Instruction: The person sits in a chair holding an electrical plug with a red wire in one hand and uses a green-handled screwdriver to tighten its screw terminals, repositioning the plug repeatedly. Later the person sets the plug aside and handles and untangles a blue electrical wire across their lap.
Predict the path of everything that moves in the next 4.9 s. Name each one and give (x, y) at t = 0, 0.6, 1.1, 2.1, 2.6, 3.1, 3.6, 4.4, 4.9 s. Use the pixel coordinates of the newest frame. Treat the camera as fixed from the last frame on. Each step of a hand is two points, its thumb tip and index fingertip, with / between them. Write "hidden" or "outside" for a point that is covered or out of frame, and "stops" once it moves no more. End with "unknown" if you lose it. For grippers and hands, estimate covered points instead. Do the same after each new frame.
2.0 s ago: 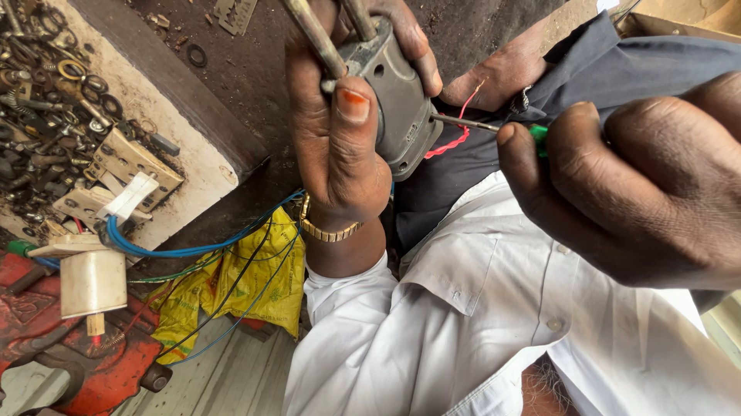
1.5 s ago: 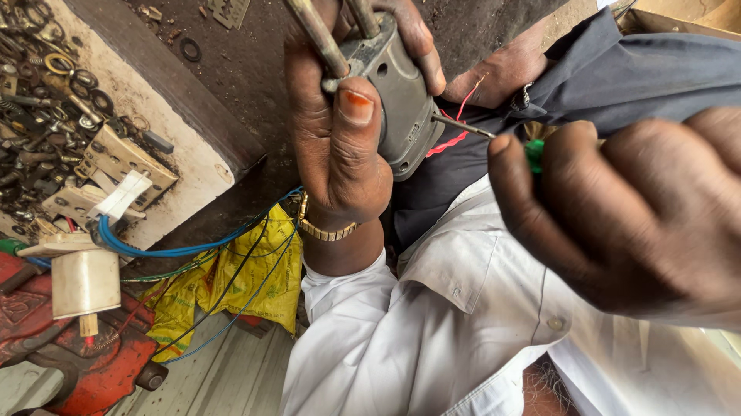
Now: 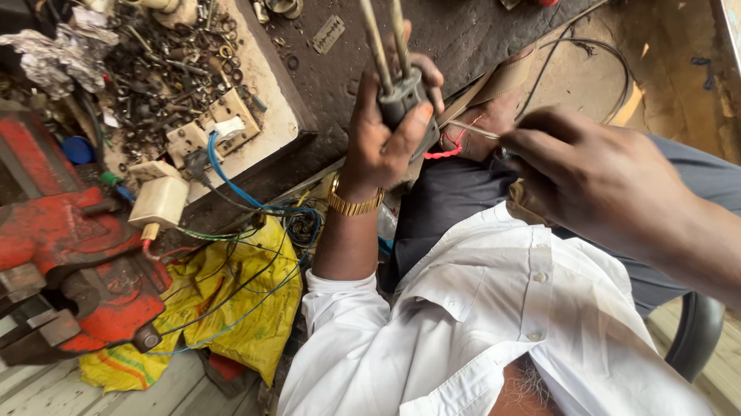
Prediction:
dark grey plug with long metal prongs and red wire: (405, 106) (402, 153) (418, 174) (439, 178) (438, 182) (437, 177) (419, 171) (397, 160) (405, 164)
small green-handled screwdriver: (496, 138) (522, 200) (484, 202) (524, 214) (494, 205) (494, 194) (472, 183) (470, 200) (472, 198)
left hand: (428, 105)/(401, 33) (420, 157)/(393, 87) (437, 181)/(414, 110) (461, 187)/(452, 131) (459, 187)/(451, 129) (457, 183)/(450, 126) (436, 174)/(414, 108) (388, 144)/(360, 81) (398, 147)/(364, 79)
right hand: (516, 173)/(509, 140) (536, 239)/(525, 213) (528, 245)/(504, 228) (534, 217)/(506, 197) (534, 221)/(505, 200) (517, 221)/(507, 203) (500, 223)/(484, 192) (441, 221)/(463, 184) (443, 213)/(472, 181)

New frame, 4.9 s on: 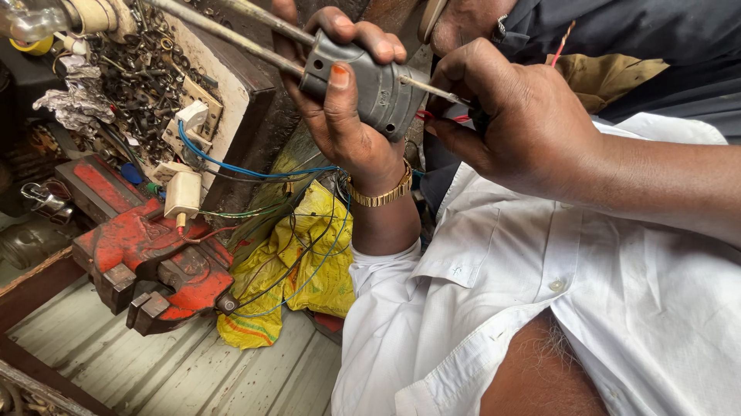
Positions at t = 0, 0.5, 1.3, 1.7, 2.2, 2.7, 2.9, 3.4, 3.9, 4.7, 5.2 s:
dark grey plug with long metal prongs and red wire: (364, 88) (348, 89) (350, 108) (357, 107) (368, 103) (376, 99) (380, 100) (398, 113) (400, 125) (368, 111) (381, 105)
small green-handled screwdriver: (454, 99) (498, 80) (463, 128) (456, 121) (490, 120) (481, 118) (477, 117) (490, 126) (481, 137) (468, 140) (470, 161)
left hand: (343, 73)/(287, 14) (332, 78)/(271, 17) (354, 110)/(277, 39) (366, 107)/(290, 36) (384, 101)/(310, 29) (398, 96)/(333, 27) (399, 103)/(340, 32) (422, 124)/(376, 36) (424, 140)/(385, 45) (378, 110)/(326, 26) (392, 109)/(357, 50)
right hand: (429, 127)/(446, 80) (485, 127)/(492, 64) (511, 162)/(462, 128) (512, 158)/(464, 129) (491, 149)/(471, 128) (515, 125)/(518, 108) (507, 126)/(492, 101) (521, 136)/(488, 116) (531, 151)/(488, 136) (520, 174)/(475, 145) (510, 186)/(461, 167)

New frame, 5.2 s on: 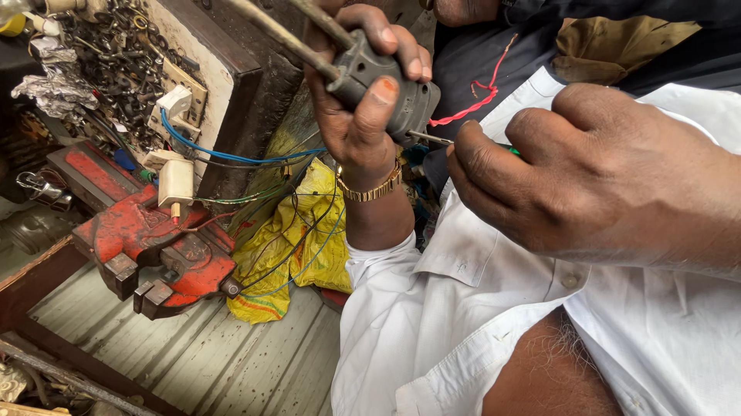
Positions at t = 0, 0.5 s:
dark grey plug with long metal prongs and red wire: (377, 86) (394, 79)
left hand: (389, 89)/(349, 23) (413, 81)/(375, 21)
right hand: (517, 171)/(464, 152) (515, 154)/(479, 132)

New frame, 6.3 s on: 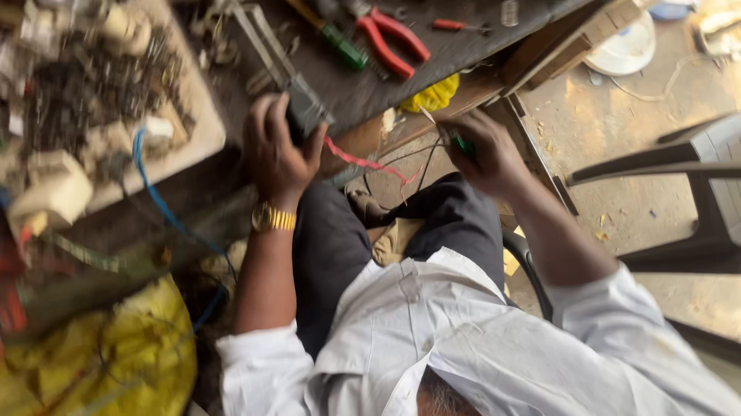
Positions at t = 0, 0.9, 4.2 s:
dark grey plug with long metal prongs and red wire: (301, 106) (320, 117) hidden
small green-handled screwdriver: (456, 139) outside hidden
left hand: (326, 121)/(285, 92) (354, 148)/(305, 111) unknown
right hand: (451, 146)/(441, 122) outside (458, 193)/(457, 185)

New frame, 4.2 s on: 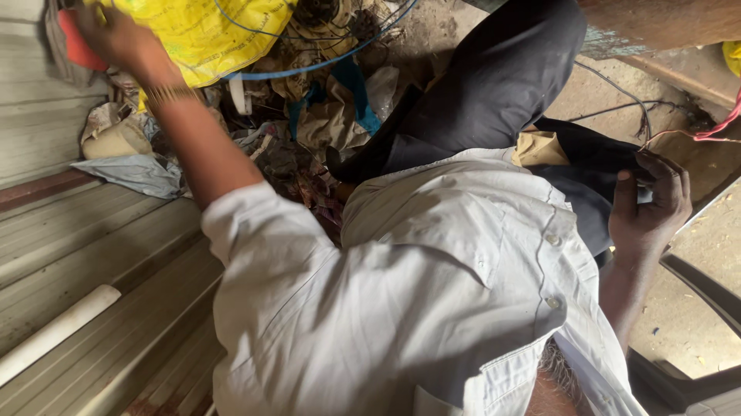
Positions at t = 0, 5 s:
right hand: (627, 174)/(639, 168) (646, 78)/(654, 67)

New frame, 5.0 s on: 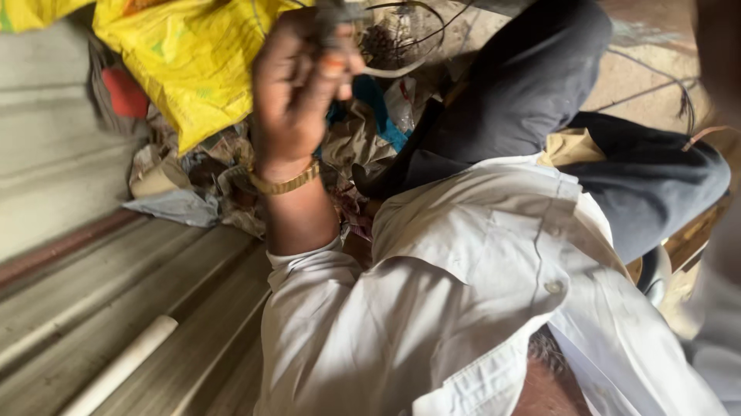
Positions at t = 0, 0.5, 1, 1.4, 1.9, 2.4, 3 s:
blue electrical wire: hidden hidden hidden hidden outside outside (418, 4)
dark grey cable: (394, 72) (223, 187) (110, 264) hidden hidden hidden hidden
right hand: (683, 55)/(690, 42) (664, 144)/(679, 130) (633, 127)/(645, 112) (607, 171)/(619, 156) (588, 192)/(600, 178) (570, 160)/(578, 144) (627, 72)/(596, 30)

